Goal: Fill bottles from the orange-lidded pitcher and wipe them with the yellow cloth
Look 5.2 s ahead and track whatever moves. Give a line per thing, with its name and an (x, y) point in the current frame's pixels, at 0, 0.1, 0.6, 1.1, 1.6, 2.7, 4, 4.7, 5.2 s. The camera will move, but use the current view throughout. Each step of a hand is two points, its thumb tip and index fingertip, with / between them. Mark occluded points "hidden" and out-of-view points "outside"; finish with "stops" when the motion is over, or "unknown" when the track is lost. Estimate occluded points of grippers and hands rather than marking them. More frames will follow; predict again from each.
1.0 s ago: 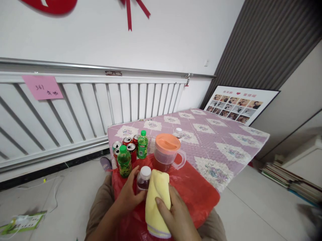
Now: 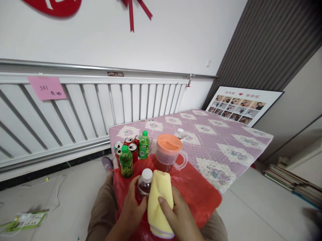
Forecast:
yellow cloth: (160, 203) (161, 202) (160, 204) (160, 204) (159, 205) (162, 206) (151, 209) (165, 199) (158, 198)
left hand: (146, 195)/(140, 177) (145, 196)/(139, 178) (148, 196)/(146, 173) (151, 195)/(144, 175) (150, 194)/(142, 174) (147, 195)/(140, 178) unknown
right hand: (162, 196)/(161, 181) (162, 195)/(161, 181) (162, 197)/(160, 184) (161, 198)/(160, 186) (162, 198)/(163, 182) (164, 200)/(165, 180) (157, 217)/(154, 188) (166, 188)/(165, 174) (159, 187)/(158, 184)

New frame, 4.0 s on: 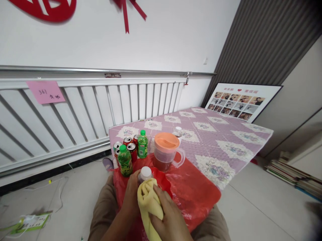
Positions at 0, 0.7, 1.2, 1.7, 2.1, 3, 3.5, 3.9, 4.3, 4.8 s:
yellow cloth: (150, 206) (163, 196) (157, 195) (163, 192) (161, 199) (159, 199) (162, 192) (160, 199) (160, 192) (160, 198)
right hand: (155, 214)/(152, 185) (163, 185)/(163, 171) (158, 185)/(157, 182) (164, 181)/(165, 169) (162, 187)/(160, 179) (160, 188)/(159, 181) (164, 181)/(165, 170) (160, 187)/(159, 180) (162, 182)/(162, 170) (161, 187)/(160, 179)

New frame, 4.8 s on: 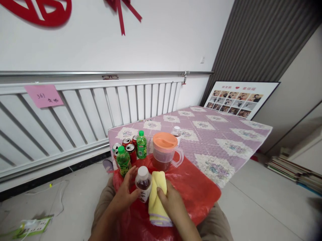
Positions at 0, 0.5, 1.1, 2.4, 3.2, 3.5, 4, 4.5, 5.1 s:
left hand: (141, 188)/(137, 168) (145, 189)/(139, 170) (143, 193)/(137, 173) (141, 194)/(143, 171) (139, 193)/(138, 172) (143, 192)/(138, 173) (142, 193)/(138, 167) (144, 190)/(141, 170) (141, 193)/(139, 172)
right hand: (160, 187)/(159, 179) (160, 182)/(162, 170) (159, 188)/(158, 182) (161, 186)/(161, 176) (158, 190)/(157, 183) (160, 186)/(161, 173) (161, 186)/(160, 178) (160, 185)/(159, 174) (159, 188)/(158, 181)

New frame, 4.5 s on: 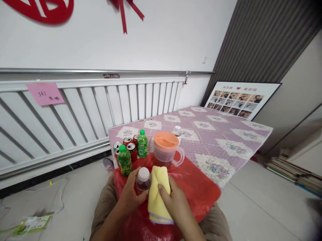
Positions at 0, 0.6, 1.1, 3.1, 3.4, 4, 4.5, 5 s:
yellow cloth: (160, 195) (159, 199) (158, 195) (153, 205) (151, 207) (161, 200) (159, 189) (160, 188)
right hand: (161, 184)/(160, 173) (160, 187)/(158, 181) (161, 183)/(160, 171) (155, 197)/(154, 181) (153, 204)/(152, 183) (160, 187)/(157, 182) (158, 179)/(154, 172) (163, 178)/(162, 166)

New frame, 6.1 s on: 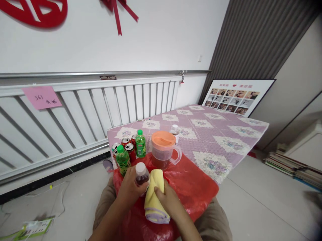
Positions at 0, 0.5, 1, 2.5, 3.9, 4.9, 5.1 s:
white-capped bottle of dark drink: (142, 179) (140, 177) (142, 180) (140, 177) (144, 172) (145, 177) (145, 176)
yellow cloth: (156, 196) (154, 188) (156, 194) (152, 191) (144, 206) (159, 190) (160, 189)
right hand: (157, 186)/(156, 178) (157, 180)/(157, 169) (158, 185)/(156, 177) (154, 184)/(154, 172) (147, 207)/(146, 182) (160, 179)/(157, 175) (161, 180)/(158, 173)

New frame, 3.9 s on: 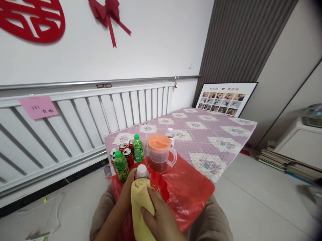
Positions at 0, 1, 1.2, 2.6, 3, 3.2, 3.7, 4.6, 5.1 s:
white-capped bottle of dark drink: (141, 175) (143, 180) (143, 180) (143, 182) (142, 183) (140, 182) (142, 183) (143, 186) (142, 187)
yellow cloth: (142, 209) (157, 191) (158, 190) (156, 195) (157, 188) (152, 187) (154, 196) (185, 190) (188, 188)
left hand: (140, 179)/(140, 170) (144, 186)/(139, 171) (144, 188)/(140, 170) (143, 187)/(141, 172) (142, 189)/(140, 169) (144, 189)/(140, 169) (145, 188)/(141, 170) (141, 191)/(139, 173) (140, 193)/(139, 176)
right hand: (145, 210)/(144, 185) (157, 182)/(155, 178) (158, 182)/(155, 176) (157, 189)/(154, 179) (157, 183)/(155, 172) (153, 187)/(154, 173) (155, 207)/(151, 188) (187, 184)/(185, 173) (174, 189)/(173, 175)

